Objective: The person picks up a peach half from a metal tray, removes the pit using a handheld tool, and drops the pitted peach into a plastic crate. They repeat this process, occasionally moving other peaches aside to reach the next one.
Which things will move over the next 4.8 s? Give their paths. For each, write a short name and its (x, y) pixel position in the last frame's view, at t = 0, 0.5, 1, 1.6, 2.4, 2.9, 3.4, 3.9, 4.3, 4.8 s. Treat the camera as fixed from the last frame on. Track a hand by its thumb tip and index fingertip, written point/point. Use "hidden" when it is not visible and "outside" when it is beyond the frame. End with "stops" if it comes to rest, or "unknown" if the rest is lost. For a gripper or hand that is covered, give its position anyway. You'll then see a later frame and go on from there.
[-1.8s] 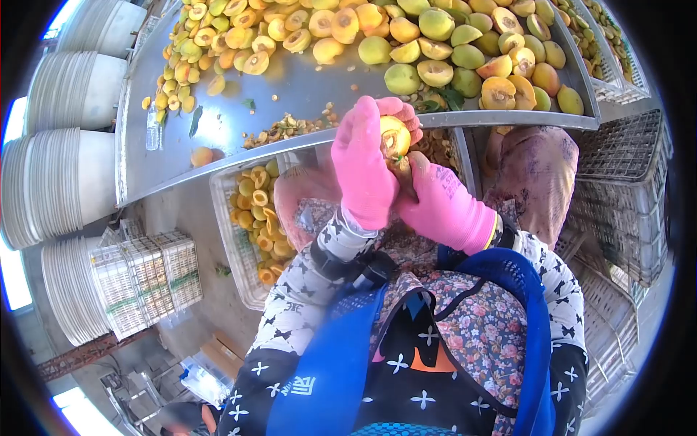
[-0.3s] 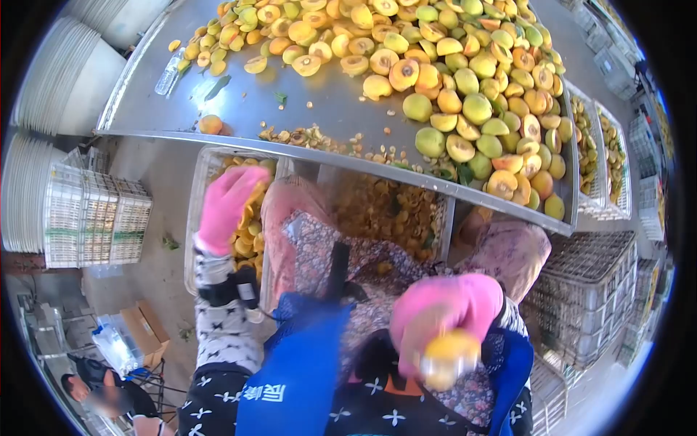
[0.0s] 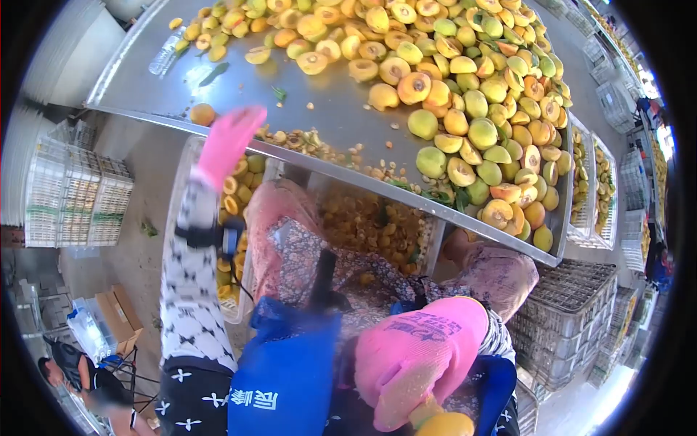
metal pitting tool: (425, 414) (529, 309) (440, 237) (435, 249) (420, 243) (459, 228) (434, 245) (430, 240) (418, 245) (408, 245)
yellow peach half: (311, 62) (332, 69) (378, 192) (415, 223) (429, 235) (432, 225) (447, 231) (444, 235) stops
peach pit with yellow flesh: (446, 426) (554, 295) hidden hidden hidden hidden hidden hidden hidden hidden
left hand: (252, 128)/(257, 106) (338, 73)/(329, 57) (373, 174)/(386, 142) (397, 191)/(429, 182) (434, 216)/(437, 201) (430, 214)/(438, 177) (430, 197)/(449, 187) (438, 210)/(443, 194) (433, 219)/(433, 197) (436, 196)/(442, 205)
right hand: (415, 425)/(400, 416) (507, 360)/(464, 358) (417, 257)/(426, 242) (421, 265)/(440, 245) (410, 262)/(423, 248) (446, 242)/(463, 231) (423, 259)/(441, 244) (417, 258)/(436, 242) (404, 264)/(421, 250) (395, 263)/(412, 252)

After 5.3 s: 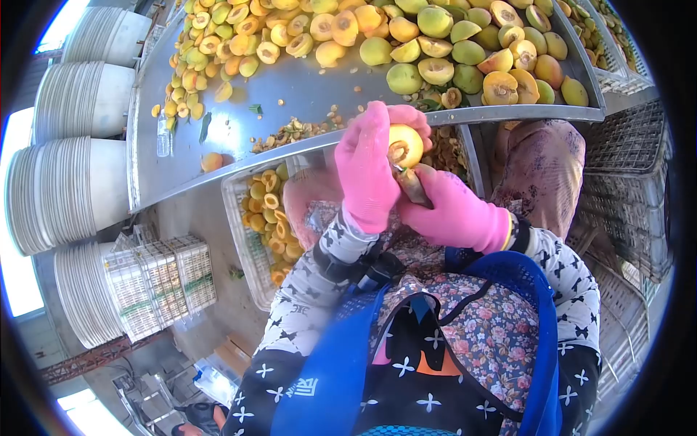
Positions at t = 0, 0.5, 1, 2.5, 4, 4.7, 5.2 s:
metal pitting tool: (409, 182) (410, 193) (437, 221) (426, 158) (416, 176) (421, 180) (416, 183)
green-skinned peach half: (404, 78) (404, 78) (404, 78) (393, 141) (406, 147) (412, 152) (408, 154)
left hand: (371, 106)/(411, 115) (376, 109)/(413, 127) (248, 190)/(241, 172) (355, 121)/(382, 103) (368, 110)/(408, 118) (386, 109)/(422, 127) (382, 109)/(417, 130)
right hand: (401, 208)/(407, 195) (407, 236)/(414, 233) (434, 274)/(420, 256) (417, 178)/(429, 150) (408, 198)/(417, 177) (416, 212)/(417, 206) (410, 211)/(411, 208)

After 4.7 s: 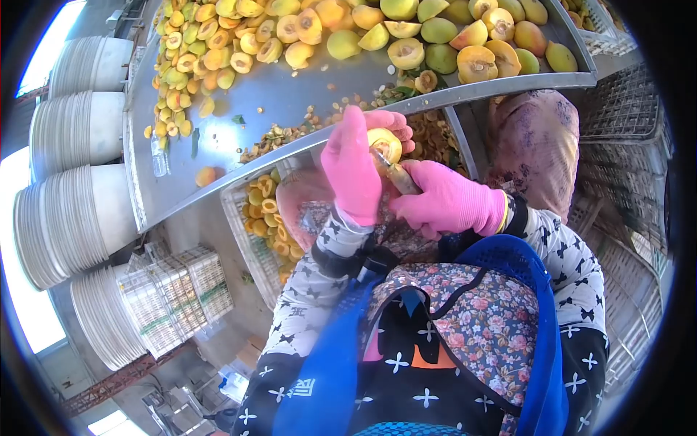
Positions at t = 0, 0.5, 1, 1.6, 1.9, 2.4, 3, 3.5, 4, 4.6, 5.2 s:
metal pitting tool: (396, 174) (393, 177) (403, 190) (379, 212) (392, 179) (421, 147) (386, 152) (404, 107) (381, 172) (375, 167) (378, 177)
green-skinned peach half: (382, 147) (379, 149) (386, 163) (318, 202) hidden hidden hidden hidden hidden hidden hidden
yellow-green peach half: (343, 44) (343, 44) (343, 44) (343, 44) (343, 44) (346, 47) (320, 144) (375, 145) (312, 167) (349, 171) (353, 168)
peach pit with yellow flesh: hidden hidden hidden (362, 196) (372, 169) (402, 134) hidden hidden hidden hidden hidden
left hand: (347, 108)/(390, 120) (343, 108)/(387, 123) (373, 115)/(408, 147) (317, 160)/(340, 165) (240, 180)/(243, 163) (357, 58)/(340, 32) (275, 147)/(303, 113) (386, 148)/(395, 116) (286, 156)/(302, 131) (326, 141)/(348, 129) (343, 142)/(350, 131)
right hand: (394, 209)/(396, 202) (389, 209)/(392, 204) (406, 225)/(409, 229) (380, 253)/(389, 248) (397, 201)/(402, 181) (426, 171)/(431, 154) (379, 185)/(384, 162) (395, 147)/(397, 115) (385, 195)/(380, 168) (373, 186)/(386, 163) (374, 201)/(382, 181)

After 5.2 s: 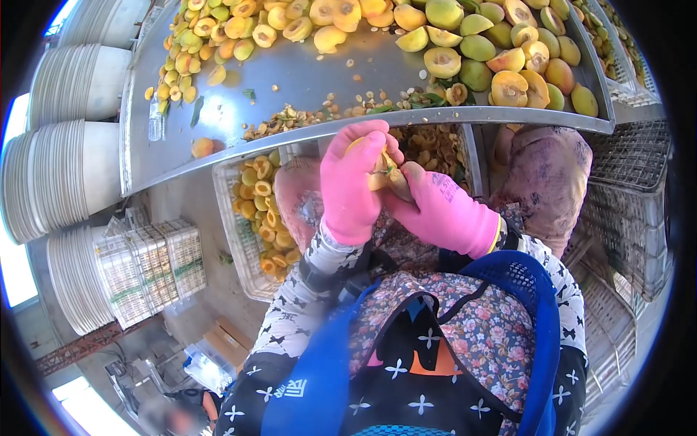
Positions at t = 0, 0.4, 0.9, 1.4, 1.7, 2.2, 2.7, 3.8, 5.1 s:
metal pitting tool: (397, 180) (403, 173) (403, 184) (403, 193) (409, 192) (400, 203) (445, 154) (471, 114) (410, 174)
yellow-green peach half: (377, 166) (384, 150) (398, 153) (399, 166) (399, 158) (264, 198) hidden hidden hidden
yellow-green peach half: (412, 40) (412, 40) (412, 40) (412, 40) (412, 40) (412, 40) (418, 39) (428, 170) (395, 151)
left hand: (374, 137)/(381, 128) (360, 116)/(394, 119) (372, 107)/(409, 141) (392, 114)/(417, 157) (367, 112)/(408, 134) (246, 161)/(258, 147) (425, 28)/(409, 38) (415, 141)/(439, 123) (404, 133)/(399, 120)
right hand: (391, 204)/(400, 184) (395, 204)/(399, 203) (399, 207)/(402, 192) (400, 224)/(405, 221) (412, 237)/(416, 234) (403, 234)/(408, 224) (435, 183)/(434, 177) (455, 143)/(452, 127) (407, 195)/(416, 172)

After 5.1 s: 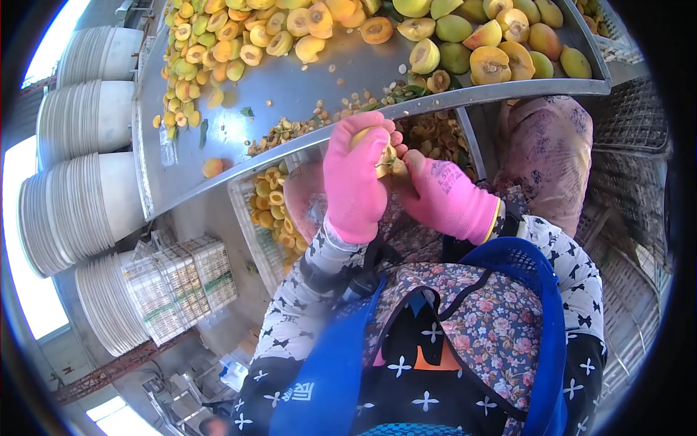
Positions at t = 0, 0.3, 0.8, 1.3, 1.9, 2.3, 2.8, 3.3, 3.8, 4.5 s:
metal pitting tool: (399, 169) (396, 171) (399, 169) (397, 172) (405, 182) (398, 199) (416, 137) (397, 136) (402, 153) (397, 171)
yellow-green peach half: (376, 150) (378, 141) (386, 136) (389, 140) (398, 151) (270, 190) hidden hidden hidden hidden
yellow peach half: (309, 48) (309, 48) (309, 48) (309, 48) (309, 48) (309, 48) (312, 44) (348, 120) (373, 138) (383, 139)
peach pit with yellow flesh: hidden hidden hidden hidden hidden (377, 187) (374, 168) hidden hidden hidden
left hand: (379, 131)/(375, 119) (375, 122)/(370, 111) (359, 106)/(391, 114) (355, 103)/(393, 120) (379, 108)/(411, 129) (266, 168)/(278, 162) (325, 45)/(304, 31) (334, 106)/(352, 82) (387, 135)/(359, 91) (351, 110)/(384, 107)
right hand: (399, 190)/(405, 167) (389, 193)/(396, 173) (391, 202)/(394, 200) (395, 197)/(402, 185) (409, 229)/(413, 225) (404, 222)/(412, 207) (419, 159)/(422, 150) (394, 160)/(399, 125) (406, 171)/(407, 141) (391, 200)/(399, 192)

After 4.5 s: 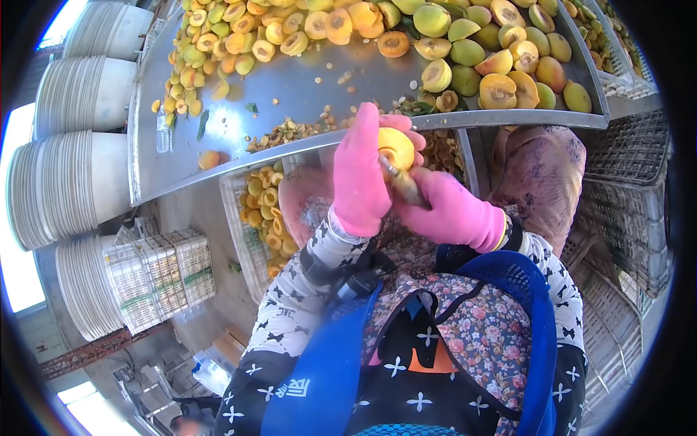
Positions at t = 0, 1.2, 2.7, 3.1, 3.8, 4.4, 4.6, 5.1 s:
metal pitting tool: (402, 182) (417, 155) (442, 136) (452, 141) (428, 155) (424, 168) (420, 164) (422, 174)
orange-yellow peach half: (339, 26) (341, 37) (407, 125) (389, 127) (405, 136) (402, 142) (411, 135) (417, 145)
left hand: (369, 118)/(397, 119) (331, 30)/(334, 19) (399, 118)/(393, 85) (355, 117)/(381, 90) (383, 107)/(405, 92) (402, 120)/(405, 99) (399, 108)/(404, 92) (402, 100)/(417, 103)
right hand: (394, 209)/(401, 202) (418, 180)/(419, 151) (433, 162)/(439, 137) (446, 156)/(454, 132) (430, 175)/(441, 153) (417, 195)/(429, 175) (417, 196)/(422, 179) (420, 208)/(423, 199)

